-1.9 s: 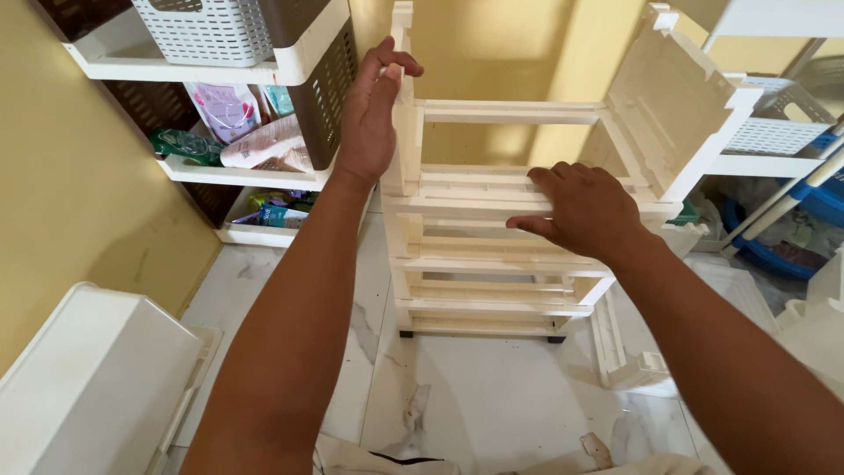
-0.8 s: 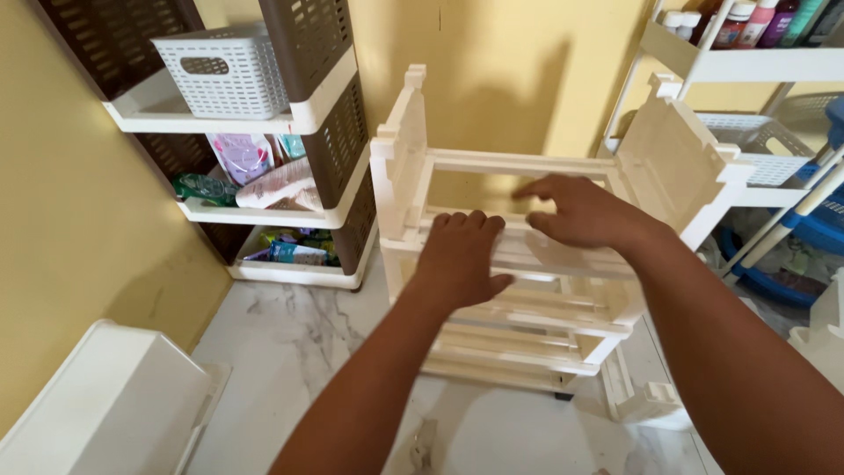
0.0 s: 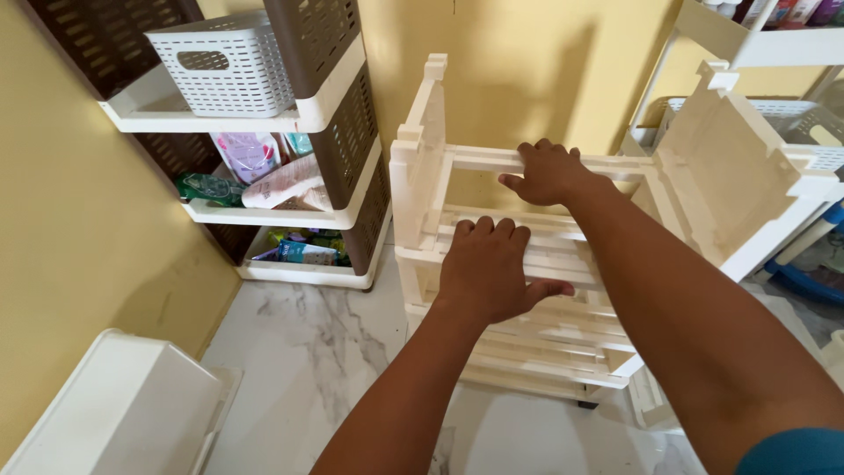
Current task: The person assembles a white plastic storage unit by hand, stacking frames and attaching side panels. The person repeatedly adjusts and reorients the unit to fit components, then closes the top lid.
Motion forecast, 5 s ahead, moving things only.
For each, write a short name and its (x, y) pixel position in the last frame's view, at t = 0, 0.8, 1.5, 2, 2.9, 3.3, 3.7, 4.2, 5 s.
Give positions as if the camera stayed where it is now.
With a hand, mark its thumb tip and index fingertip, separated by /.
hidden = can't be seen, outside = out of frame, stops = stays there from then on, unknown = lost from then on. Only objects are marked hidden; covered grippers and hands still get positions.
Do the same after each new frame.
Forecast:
white plastic stacked storage unit: (541, 264) (549, 274) (534, 265) (550, 266) (580, 286) (583, 283) (492, 291) (527, 299) (526, 285)
left hand: (569, 297)/(513, 246) (431, 222)/(408, 209) (427, 289)/(408, 258) (435, 273)/(408, 254) (460, 282)/(444, 246) (535, 366)/(519, 310) (365, 227)/(314, 213) (386, 280)/(379, 231) (391, 252)/(379, 223)
right hand: (502, 181)/(523, 152) (682, 265)/(721, 232) (700, 275)/(703, 242) (677, 288)/(722, 254) (683, 374)/(694, 334) (664, 319)/(728, 301) (586, 371)/(653, 304) (648, 292)/(672, 277) (645, 340)/(671, 292)

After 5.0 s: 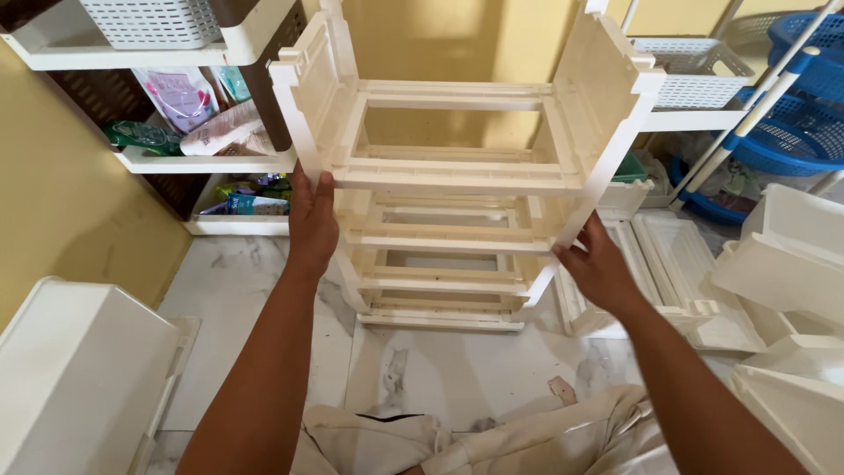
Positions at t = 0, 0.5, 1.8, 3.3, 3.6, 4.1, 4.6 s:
white plastic stacked storage unit: (455, 201) (452, 205) (462, 221) stops
white plastic U-shaped tier with side panels: (633, 270) (612, 267) hidden outside outside outside outside
left hand: (325, 172)/(313, 147) (324, 176)/(319, 158) (341, 117)/(246, 14) (327, 65)/outside outside outside outside
right hand: (563, 247)/(586, 204) (609, 338)/(622, 320) unknown

